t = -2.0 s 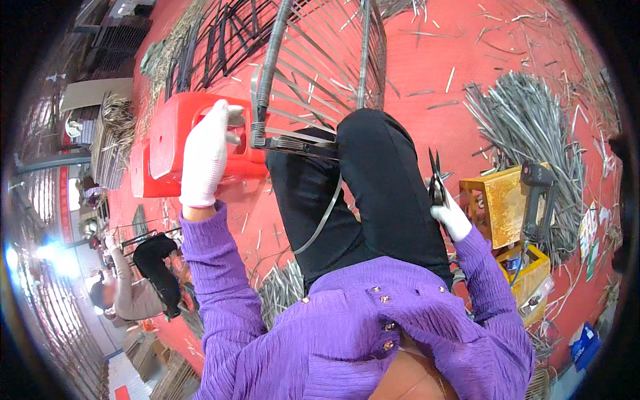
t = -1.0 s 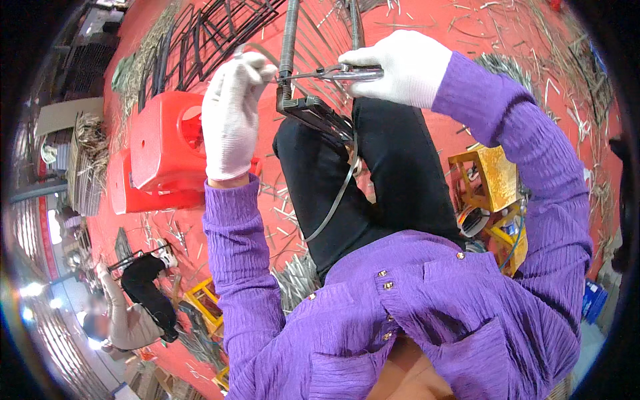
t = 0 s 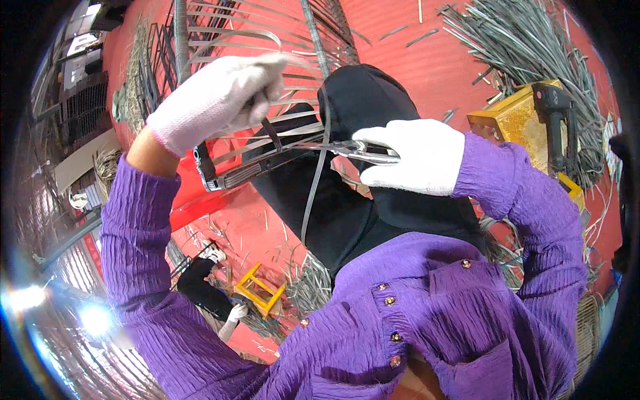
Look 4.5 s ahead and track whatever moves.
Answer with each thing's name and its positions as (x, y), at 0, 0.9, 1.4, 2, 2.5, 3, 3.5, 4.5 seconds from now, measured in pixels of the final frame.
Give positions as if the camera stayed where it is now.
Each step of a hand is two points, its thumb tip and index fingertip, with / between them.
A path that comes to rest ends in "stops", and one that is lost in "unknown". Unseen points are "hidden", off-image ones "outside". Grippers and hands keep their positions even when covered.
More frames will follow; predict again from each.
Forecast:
metal chair frame with gray wicker strips: (255, 50) (255, 50) (255, 50) (255, 50) (255, 50) (236, 72) (234, 101) (214, 136)
metal scissors: (345, 150) (428, 100) (464, 80) stops
long gray wicker strip: (320, 165) (316, 69) hidden (433, 71) (339, 79) (293, 128) (280, 176) (352, 208)
right hand: (372, 183)/(364, 144) (425, 18)/outside unknown

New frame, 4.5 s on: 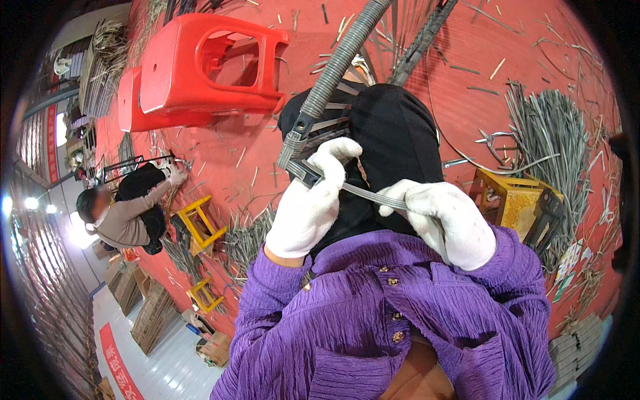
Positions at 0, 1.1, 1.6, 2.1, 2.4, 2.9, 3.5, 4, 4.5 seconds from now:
metal chair frame with gray wicker strips: (365, 70) (371, 65) (351, 69) (354, 57) (370, 70) (359, 62) (322, 36) (304, 22) (349, 49)
black pneumatic staple gun: (545, 218) (506, 134) (414, 103) (409, 97) (555, 172) (541, 218) (541, 228) stops
long gray wicker strip: (372, 197) (398, 215) (365, 212) (362, 213) (391, 186) (405, 170) (390, 111) (376, 190) (412, 163)
left hand: (334, 187)/(339, 176) (348, 174)/(349, 181) (350, 202)/(355, 198) (344, 195)/(351, 195) (278, 149)/(290, 157) (291, 85)/(290, 80) (262, 52)/(263, 52) (221, 113)/(209, 109) (431, 242)/(440, 229)
right hand: (421, 205)/(421, 235) (536, 173)/(529, 174) (457, 148)/(442, 143) (456, 151)/(434, 150) (553, 194)/(547, 192) (529, 218)/(547, 222) (446, 98)/(446, 89) (416, 81)/(416, 77) (477, 230)/(440, 236)

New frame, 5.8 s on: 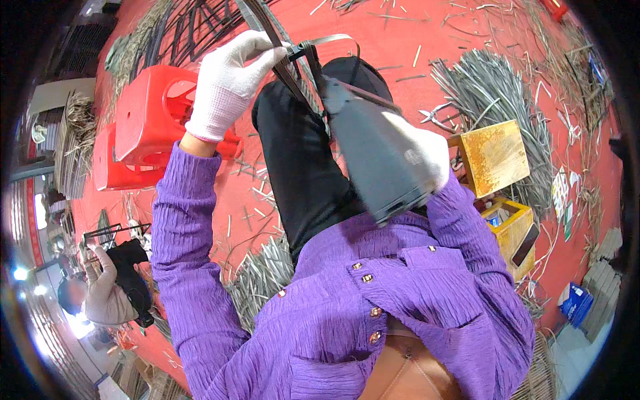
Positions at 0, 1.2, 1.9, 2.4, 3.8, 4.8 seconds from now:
metal chair frame with gray wicker strips: (280, 45) (269, 35) (271, 26) (269, 19) (268, 20) (263, 19)
black pneumatic staple gun: (368, 145) (327, 133) (502, 143) (492, 124) stops
long gray wicker strip: (335, 38) (334, 39) (332, 39) (367, 8) (332, 22) (332, 56)
left hand: (280, 52)/(278, 48) (277, 53)/(275, 52) (288, 72)/(285, 52) (295, 72)/(291, 37) (296, 72)/(293, 55) (303, 74)/(296, 48)
right hand: (384, 153)/(380, 115) (351, 147)/(341, 105) (494, 143)/(509, 136) (326, 29)/(309, 34) (305, 94)/(304, 85) (281, 28)/(283, 48)

